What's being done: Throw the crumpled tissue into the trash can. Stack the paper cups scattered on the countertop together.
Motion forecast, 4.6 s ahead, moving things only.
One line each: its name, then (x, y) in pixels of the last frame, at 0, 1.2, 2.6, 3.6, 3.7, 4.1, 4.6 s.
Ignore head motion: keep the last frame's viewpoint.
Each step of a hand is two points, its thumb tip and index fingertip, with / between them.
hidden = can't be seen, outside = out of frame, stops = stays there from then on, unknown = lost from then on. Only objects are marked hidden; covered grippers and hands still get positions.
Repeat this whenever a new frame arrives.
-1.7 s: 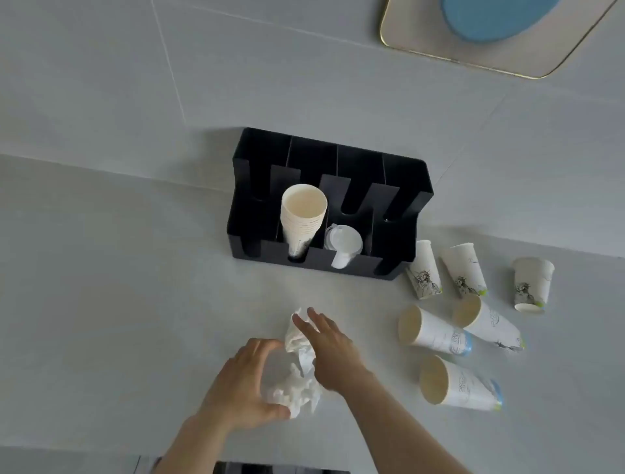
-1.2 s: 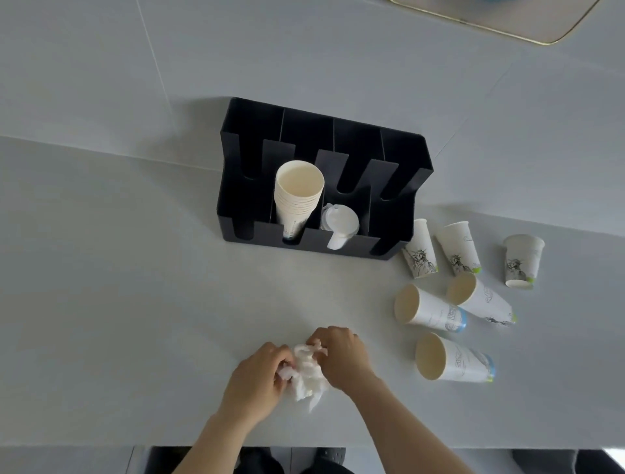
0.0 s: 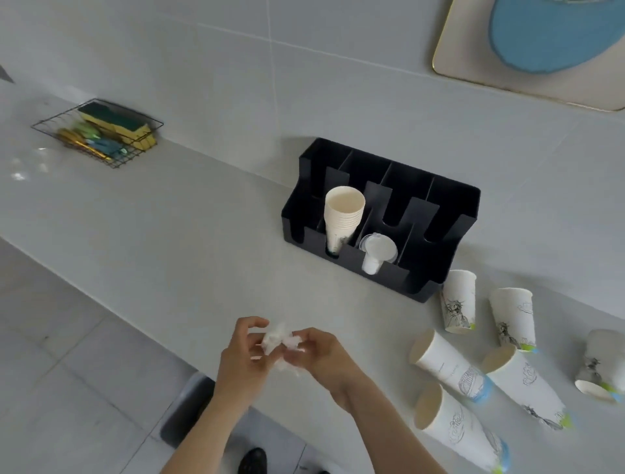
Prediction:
crumpled white tissue: (280, 344) (145, 406) hidden hidden hidden hidden hidden
white paper cup with blue base: (450, 366) (450, 366) (450, 366) (445, 373) (442, 370) (434, 352) (454, 369)
white paper cup with blue-green base: (461, 429) (461, 429) (461, 429) (462, 448) (468, 446) (538, 344) (462, 355)
left hand: (286, 345)/(269, 329) (147, 419)/(141, 408) (245, 293)/(242, 254) (423, 380)/(445, 343) (424, 383)/(437, 345) (437, 369)/(447, 309) (468, 394)/(466, 316)
right hand: (281, 352)/(285, 346) (158, 412)/(159, 404) (281, 303)/(299, 267) (425, 451)/(447, 387) (434, 446)/(455, 387) (530, 348)/(585, 311) (459, 376)/(492, 331)

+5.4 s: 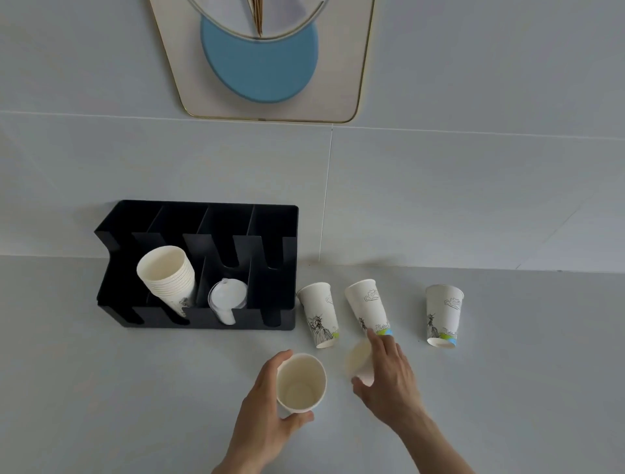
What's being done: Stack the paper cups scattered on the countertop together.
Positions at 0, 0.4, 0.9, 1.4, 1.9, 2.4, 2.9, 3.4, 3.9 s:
white printed paper cup: (371, 364) (316, 352) (303, 377) (303, 380) (304, 382) hidden hidden hidden hidden
white printed paper cup: (319, 314) (319, 314) (319, 314) (317, 315) (323, 315) (301, 374) (303, 373) (303, 372) hidden
white printed paper cup: (368, 307) (368, 307) (368, 307) (368, 307) (368, 307) (368, 307) (365, 306) (351, 307) (305, 367)
left hand: (315, 420)/(292, 356) (317, 417)/(296, 356) (317, 413)/(294, 346) (316, 414)/(294, 347) (316, 412)/(295, 346) (318, 412)/(283, 338) (316, 410)/(292, 344) (317, 407)/(293, 342) (320, 404)/(297, 343)
right hand: (353, 390)/(368, 333) (312, 369)/(331, 310) (309, 371)/(318, 343) (313, 325)/(331, 325) (312, 358)/(326, 326) (306, 386)/(314, 342) (360, 318)/(377, 299) (340, 326)/(350, 316) (298, 405)/(326, 331)

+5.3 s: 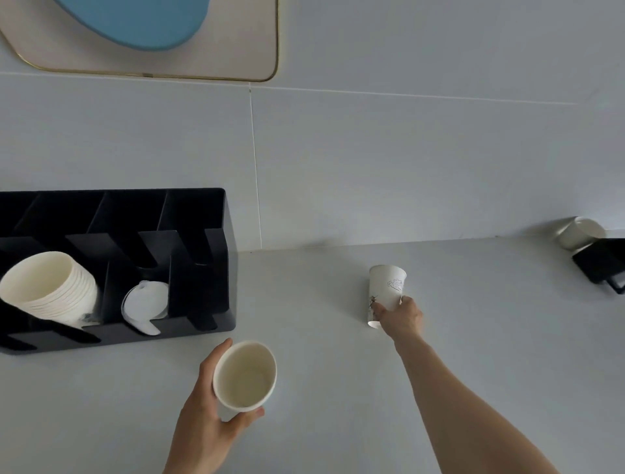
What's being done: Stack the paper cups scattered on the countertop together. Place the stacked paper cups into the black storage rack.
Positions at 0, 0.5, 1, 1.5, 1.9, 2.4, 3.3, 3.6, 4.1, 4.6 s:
white paper cup with blue base: (245, 383) (244, 388) (244, 397) (248, 398) (246, 399) (247, 398) outside outside outside (1, 292)
white printed paper cup: (385, 294) (316, 303) (251, 365) (247, 373) (247, 373) (248, 372) outside outside outside (14, 262)
left hand: (266, 421)/(234, 350) (267, 413)/(235, 344) (267, 412)/(234, 348) (210, 413)/(205, 382) (217, 358)/(222, 378) (218, 363)/(225, 379) outside outside outside outside/(3, 266)
right hand: (373, 306)/(393, 307) (303, 335)/(320, 305) (249, 397)/(265, 341) (291, 363)/(299, 346) (276, 363)/(270, 371) (278, 369)/(270, 372) (33, 181)/(64, 215) outside (8, 221)/(14, 232) (53, 262)/(33, 270)

